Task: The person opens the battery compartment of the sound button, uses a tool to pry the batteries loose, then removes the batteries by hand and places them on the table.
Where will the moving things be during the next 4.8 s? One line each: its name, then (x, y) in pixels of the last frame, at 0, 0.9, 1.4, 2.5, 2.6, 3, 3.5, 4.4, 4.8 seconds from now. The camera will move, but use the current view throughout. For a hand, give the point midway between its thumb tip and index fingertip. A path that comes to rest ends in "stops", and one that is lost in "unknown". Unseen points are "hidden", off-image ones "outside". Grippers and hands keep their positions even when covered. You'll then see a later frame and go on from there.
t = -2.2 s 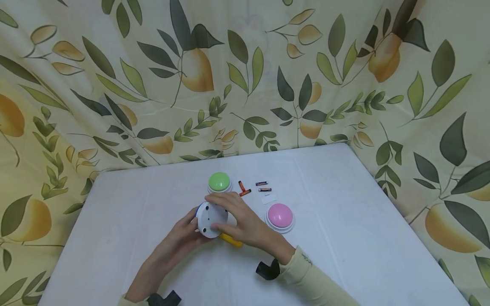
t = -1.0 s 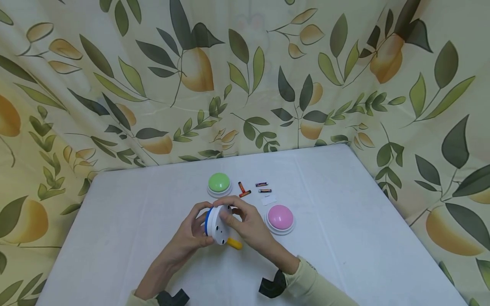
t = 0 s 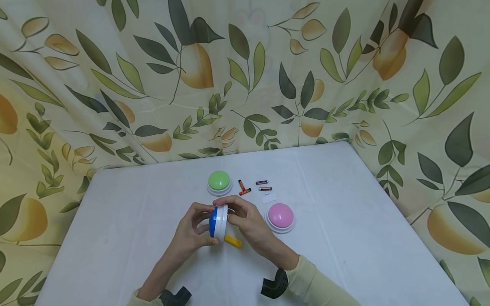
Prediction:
blue and white sound button: (218, 223) (211, 216) (207, 217) (190, 221) (188, 221) (181, 222) (175, 219) stops
white battery cover: hidden hidden hidden (206, 209) (205, 208) (197, 202) (187, 199) (181, 197) hidden
left hand: (228, 222) (220, 219) (216, 220) (199, 220) (197, 221) (188, 221) (181, 217) (176, 213) (175, 213)
right hand: (229, 209) (228, 207) (228, 208) (220, 200) (218, 199) (210, 195) (200, 193) (191, 197) (189, 199)

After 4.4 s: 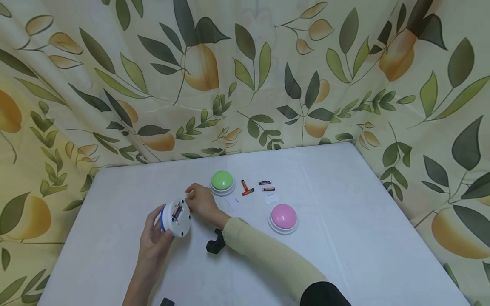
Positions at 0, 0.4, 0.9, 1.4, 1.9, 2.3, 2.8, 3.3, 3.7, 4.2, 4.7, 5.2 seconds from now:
blue and white sound button: (176, 218) (176, 218) (175, 217) (182, 219) (191, 214) (203, 213) (202, 214) (203, 214) (209, 215) (217, 219) stops
white battery cover: (185, 197) hidden hidden hidden hidden hidden hidden hidden (182, 208) stops
yellow-handled screwdriver: (225, 237) (225, 237) (225, 237) (225, 237) (222, 235) (223, 236) (235, 230) (257, 215) (261, 207) (256, 210) stops
purple and orange battery: (175, 210) (175, 209) (171, 208) (179, 209) (188, 204) (201, 203) (201, 203) (202, 202) (210, 205) (218, 209) stops
purple and orange battery: (178, 212) (177, 212) (174, 212) (181, 213) (191, 208) (203, 207) (202, 208) (203, 208) (210, 209) (218, 213) stops
left hand: (179, 213) (179, 213) (176, 215) (181, 213) (189, 207) (201, 205) (202, 204) (203, 204) (210, 205) (218, 208) stops
right hand: (194, 197) (192, 198) (199, 200) (218, 222) (228, 233) (231, 234) (242, 229) (265, 216) (271, 207) (264, 211) stops

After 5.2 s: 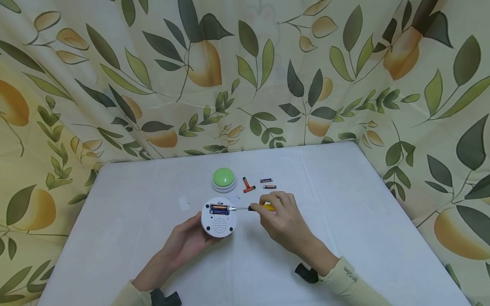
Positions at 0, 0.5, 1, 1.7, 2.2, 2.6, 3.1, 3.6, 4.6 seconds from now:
blue and white sound button: (219, 218) (218, 218) (217, 219) (221, 216) (227, 211) (230, 206) (232, 203) (233, 200) (227, 194)
purple and orange battery: (220, 207) (218, 208) (217, 209) (218, 205) (220, 203) (222, 202) (225, 202) (225, 202) (219, 196)
purple and orange battery: (220, 212) (218, 213) (217, 214) (220, 210) (223, 206) (226, 203) (229, 201) (229, 200) (223, 194)
left hand: (219, 207) (218, 207) (218, 209) (222, 213) (232, 209) (237, 206) (241, 204) (240, 203) (236, 198)

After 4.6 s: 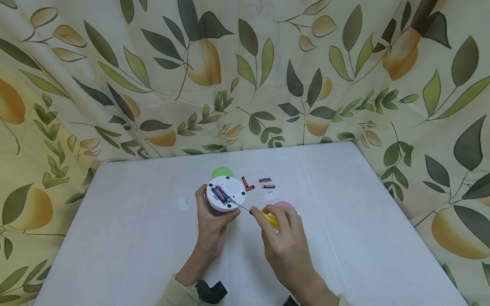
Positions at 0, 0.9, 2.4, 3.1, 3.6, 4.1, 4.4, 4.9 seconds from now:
blue and white sound button: (226, 194) (227, 195) (207, 192) (211, 197) (213, 201) (215, 204) (215, 209) (214, 216)
yellow-handled screwdriver: (256, 213) (258, 216) (251, 220) (239, 229) stops
purple and orange battery: (218, 196) (219, 196) (199, 193) (201, 196) (206, 194) (208, 195) (211, 199) (214, 205)
purple and orange battery: (222, 193) (224, 195) (204, 192) (206, 195) (210, 196) (212, 199) (214, 203) (214, 209)
left hand: (235, 197) (236, 198) (216, 196) (219, 198) (219, 196) (216, 199) (214, 199) (214, 203)
right hand: (267, 218) (267, 220) (263, 223) (250, 229) (250, 228) (249, 231) (249, 231) (248, 220)

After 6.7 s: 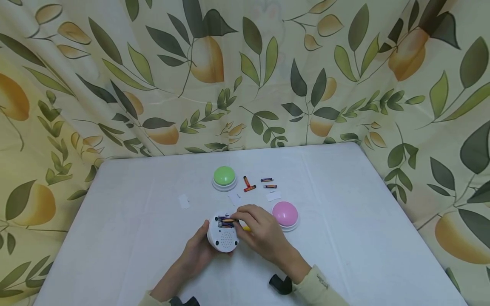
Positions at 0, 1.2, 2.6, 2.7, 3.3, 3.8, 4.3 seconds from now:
blue and white sound button: (223, 233) (197, 230) (192, 229) (192, 229) (193, 226) (192, 224) (196, 226)
purple and orange battery: (227, 219) (204, 192) (199, 197) stops
purple and orange battery: (226, 225) (198, 224) (193, 224) (193, 224) (193, 220) stops
left hand: (228, 217) (198, 220) (193, 219) (193, 219) (194, 216) (193, 212) (197, 213)
right hand: (241, 220) (217, 194) (212, 197) (213, 196) (212, 198) (215, 199) (208, 215)

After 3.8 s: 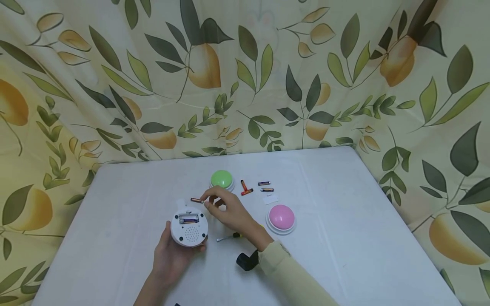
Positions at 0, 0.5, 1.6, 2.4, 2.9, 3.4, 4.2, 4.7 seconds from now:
purple and orange battery: (189, 221) (192, 221) (200, 221) (202, 216) (194, 202) (182, 185) (184, 185) (185, 189)
left hand: (190, 215) (194, 215) (201, 218) (201, 217) (192, 218) (189, 220) (185, 222) (184, 222)
right hand: (212, 202) (205, 217) (204, 223) (205, 218) (199, 204) (188, 187) (192, 186) (193, 190)

